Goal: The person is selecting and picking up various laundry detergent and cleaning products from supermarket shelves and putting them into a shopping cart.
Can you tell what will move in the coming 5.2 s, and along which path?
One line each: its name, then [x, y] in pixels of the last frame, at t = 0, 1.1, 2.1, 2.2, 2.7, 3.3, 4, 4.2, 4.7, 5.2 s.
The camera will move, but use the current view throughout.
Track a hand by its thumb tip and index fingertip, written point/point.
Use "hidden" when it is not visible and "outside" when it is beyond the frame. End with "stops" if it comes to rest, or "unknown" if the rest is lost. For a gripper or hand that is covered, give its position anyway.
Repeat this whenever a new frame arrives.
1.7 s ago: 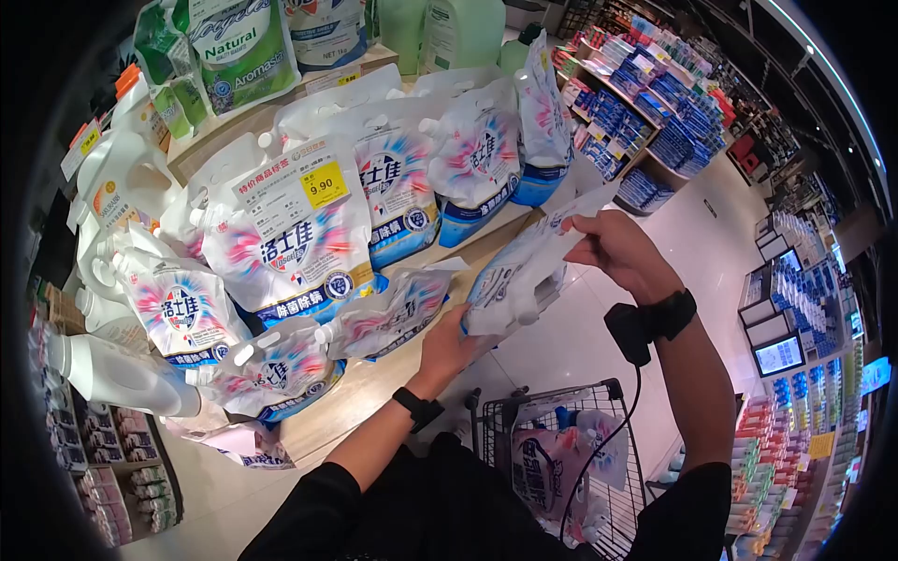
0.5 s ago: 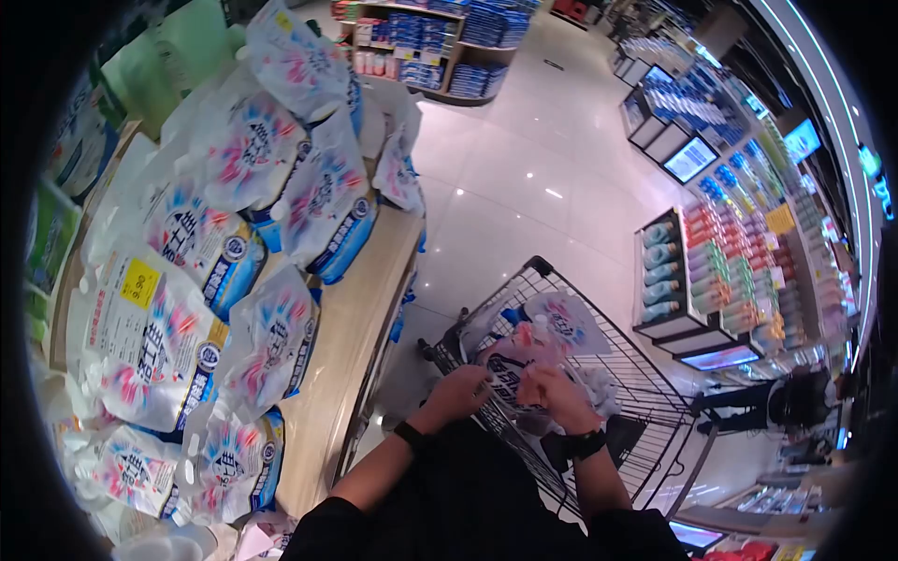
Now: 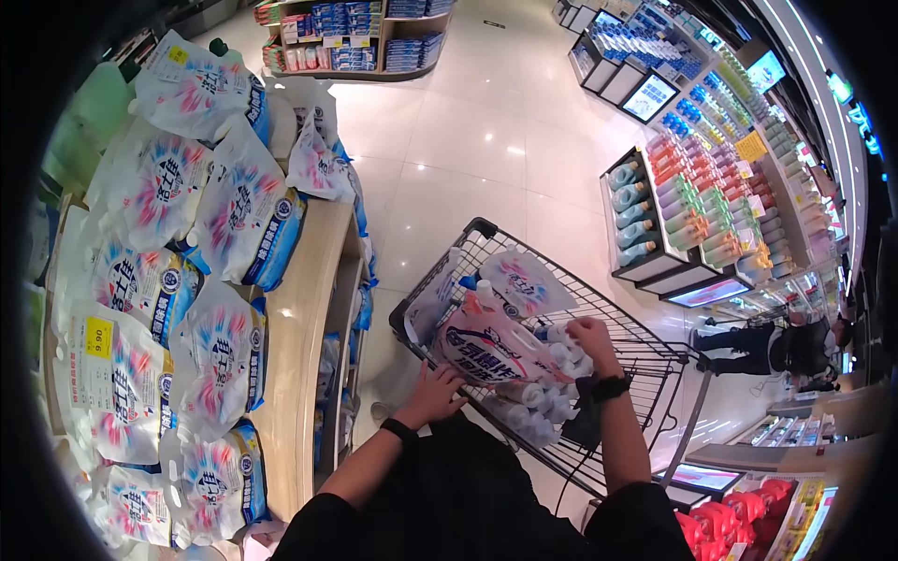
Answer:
white and blue spouted detergent pouch: [522, 286] [527, 294] [542, 328] [509, 331] [463, 333] [459, 333] [404, 326] [427, 352] [362, 337] [266, 271]
left hand: [465, 401]/[462, 381] [409, 412]/[411, 412] [432, 453]/[425, 399] [420, 461]/[409, 408] [408, 480]/[392, 430] [417, 477]/[400, 437] [413, 468]/[387, 438] [403, 444]/[363, 420] [369, 415]/[331, 400] [284, 333]/[262, 328]
right hand: [567, 323]/[568, 328] [548, 277]/[550, 281] [715, 200]/[681, 196] [646, 182]/[627, 186] [543, 175]/[562, 190] [520, 178]/[545, 186] [420, 207]/[417, 179] [499, 266]/[487, 248] [377, 263]/[403, 241] [248, 219]/[249, 211]

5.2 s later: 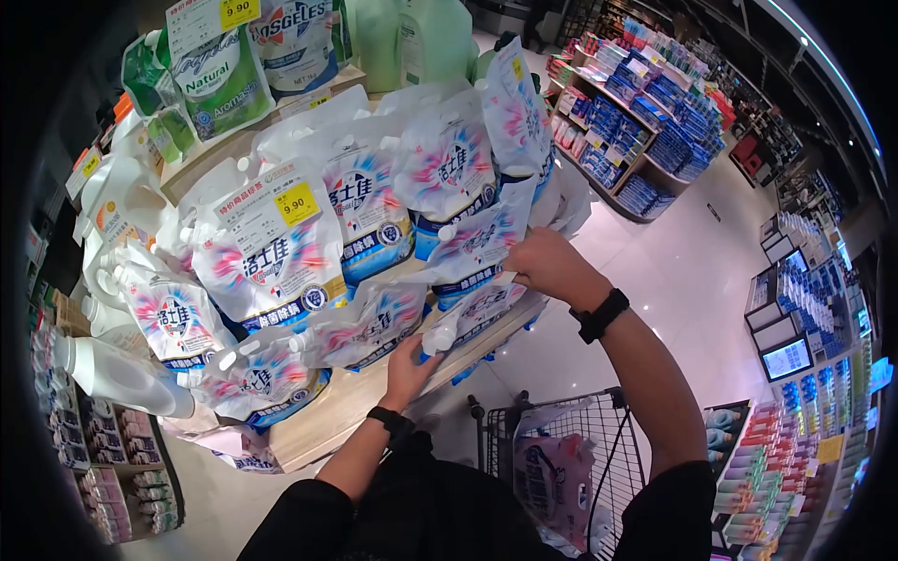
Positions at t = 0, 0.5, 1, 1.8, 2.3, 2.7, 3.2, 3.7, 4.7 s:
white and blue spouted detergent pouch: [477, 311] [504, 288] [513, 283] stops
left hand: [443, 358]/[428, 337] [469, 330]/[457, 318] [466, 351]/[448, 326] [511, 449]/[523, 440] [536, 431]/[536, 415] [551, 422]/[551, 411] [559, 420]/[557, 414] [553, 426]/[553, 420] [521, 471]/[531, 450]
right hand: [514, 278]/[518, 273] [524, 251]/[530, 245] [642, 384]/[645, 377] [585, 514]/[593, 510] [589, 502]/[584, 504] [581, 508]/[577, 509] [562, 515]/[560, 513] [551, 514]/[553, 512] [561, 505]/[559, 508]

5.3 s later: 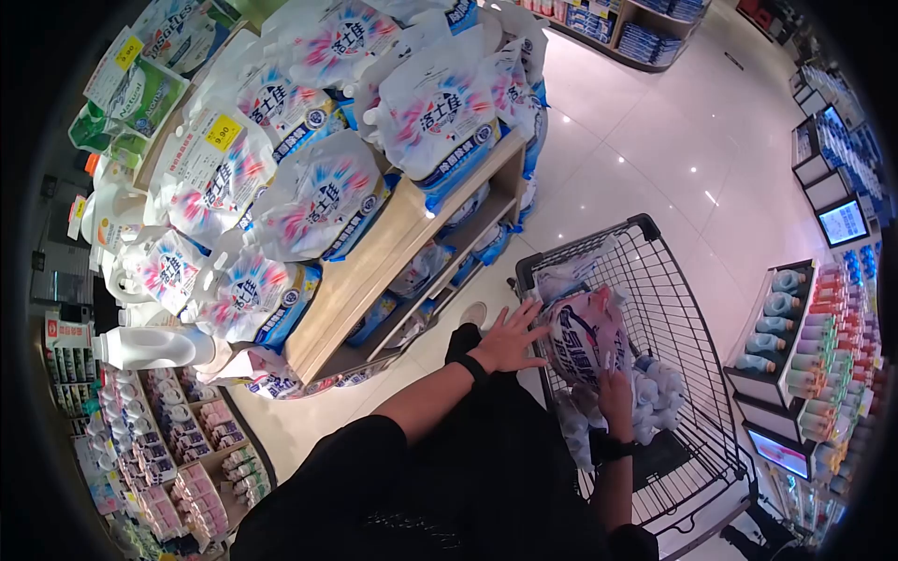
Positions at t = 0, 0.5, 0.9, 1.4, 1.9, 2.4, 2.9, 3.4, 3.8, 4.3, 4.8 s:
white and blue spouted detergent pouch: hidden hidden hidden [629, 355] [653, 327] [728, 356] [669, 293] [597, 297] [530, 279] [537, 304] [575, 266]
left hand: [542, 363]/[544, 327] [544, 361]/[546, 325] [537, 360]/[548, 327] [531, 361]/[546, 328] [530, 363]/[545, 330] [587, 346]/[588, 290] [553, 393]/[555, 308] [490, 400]/[493, 334] [449, 396]/[459, 326] [480, 397]/[486, 339] [471, 307]/[467, 292]
right hand: [600, 368]/[600, 377] [615, 366]/[615, 366] [642, 341]/[647, 335] [639, 343]/[638, 350] [693, 318]/[689, 333] [797, 355]/[794, 377] [806, 179]/[784, 214] [734, 104]/[733, 85] [656, 433]/[605, 366] [593, 408]/[571, 358] [572, 409]/[612, 326]

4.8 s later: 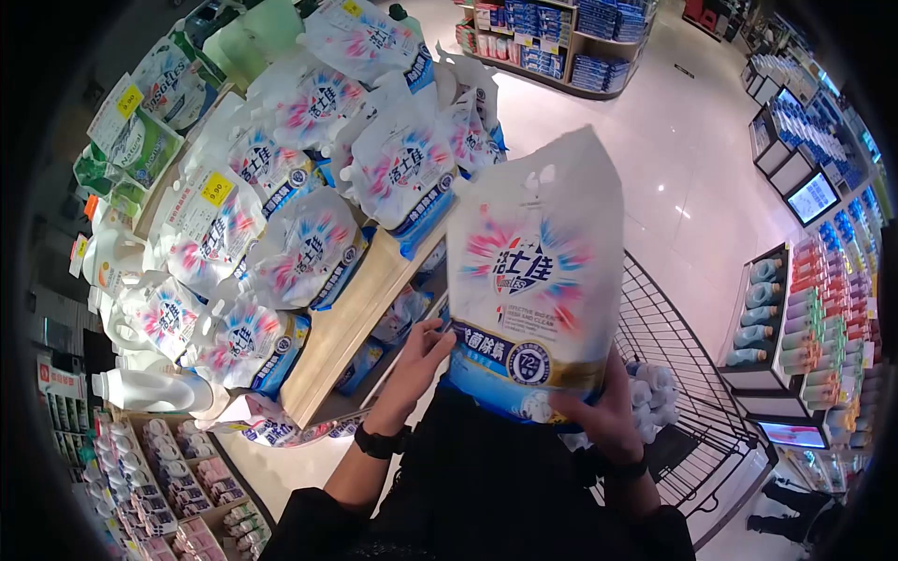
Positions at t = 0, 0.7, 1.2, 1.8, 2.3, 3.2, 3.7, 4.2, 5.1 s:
white and blue spouted detergent pouch: [533, 280] [407, 327] [404, 326] [400, 335] [405, 364] [292, 270] [319, 255] [319, 261] [317, 266]
left hand: [450, 328]/[447, 319] [399, 329]/[423, 312] [397, 325]/[419, 304] [398, 344]/[416, 312] [363, 325]/[398, 297] [257, 310]/[248, 301] [296, 286]/[284, 282] [310, 313]/[304, 308] [199, 357]/[175, 356]
right hand: [542, 397]/[568, 323] [518, 416]/[519, 401] [516, 390]/[499, 404] [509, 369]/[482, 358] [483, 380]/[449, 403] [520, 336]/[503, 350] [531, 327]/[518, 336] [527, 315]/[516, 326] [501, 351]/[497, 373]

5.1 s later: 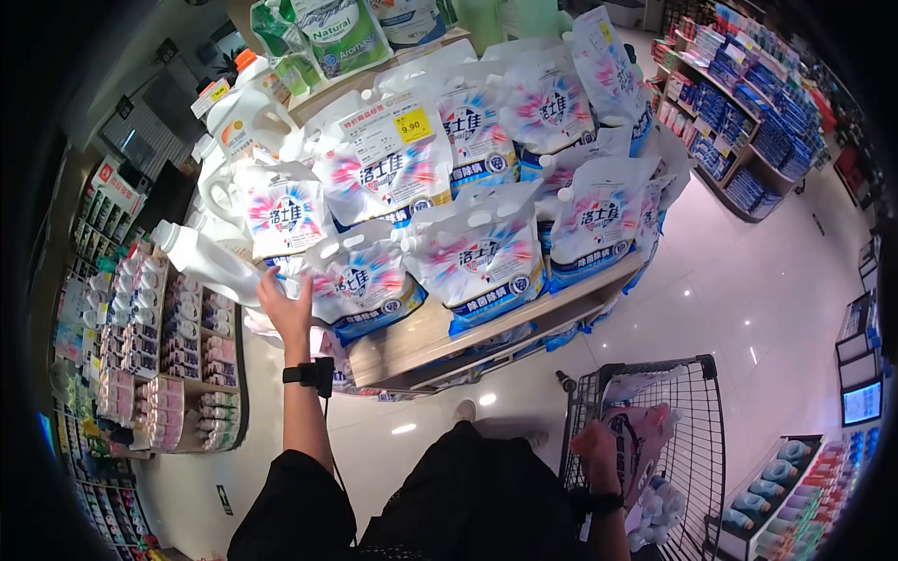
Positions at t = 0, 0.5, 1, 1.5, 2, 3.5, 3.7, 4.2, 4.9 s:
white and blue detergent powder bag: [358, 283] [352, 286] [345, 284] [327, 291] [318, 332] [553, 404] [542, 410] [536, 414] [461, 335]
left hand: [301, 278]/[273, 263] [330, 260]/[317, 249] [318, 261]/[309, 263] [284, 271]/[277, 272] [266, 300]/[258, 298] [442, 456]/[458, 423] [439, 458]/[455, 425] [438, 452]/[458, 422] [457, 377]/[489, 376]
right hand: [594, 421]/[580, 438] [543, 423]/[533, 432] [524, 446]/[515, 453] [531, 442]/[526, 449] [521, 440]/[523, 437] [559, 487]/[569, 451] [555, 488]/[564, 455] [549, 501]/[553, 460] [475, 481]/[522, 437]

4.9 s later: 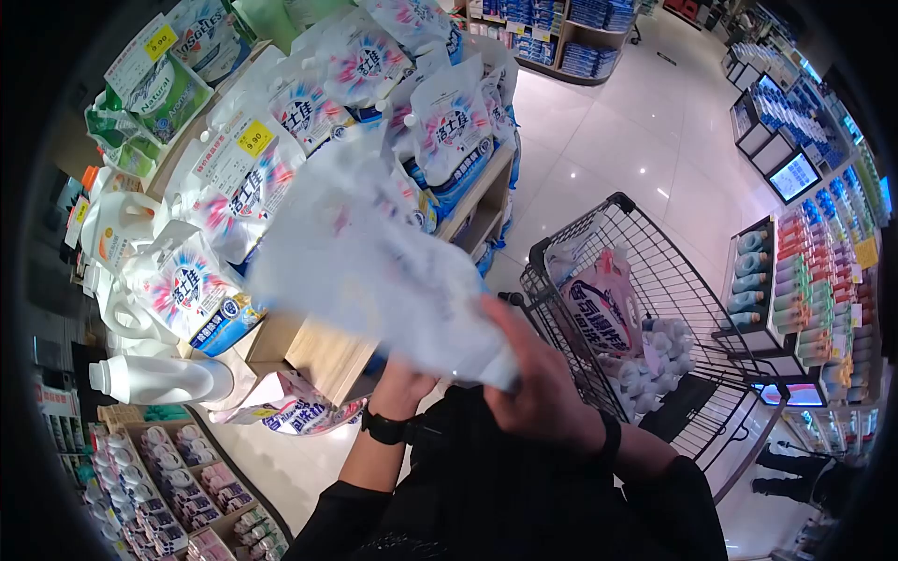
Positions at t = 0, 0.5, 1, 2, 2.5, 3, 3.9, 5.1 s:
white and blue detergent powder bag: [386, 273] [421, 325] [466, 323] [479, 307] [485, 299] [489, 300] [479, 299] [511, 360]
left hand: [405, 312]/[434, 300] [395, 308]/[437, 292] [404, 318]/[450, 312] [435, 366]/[435, 320] [435, 377]/[436, 327] [433, 389]/[434, 334] [426, 388]/[426, 336] [463, 344]/[454, 343]
right hand: [480, 377]/[488, 299] [542, 315]/[547, 267] [570, 376]/[546, 322] [541, 354]/[545, 309] [549, 374]/[554, 323] [558, 393]/[566, 338] [563, 322]/[548, 311] [560, 359]/[555, 340]

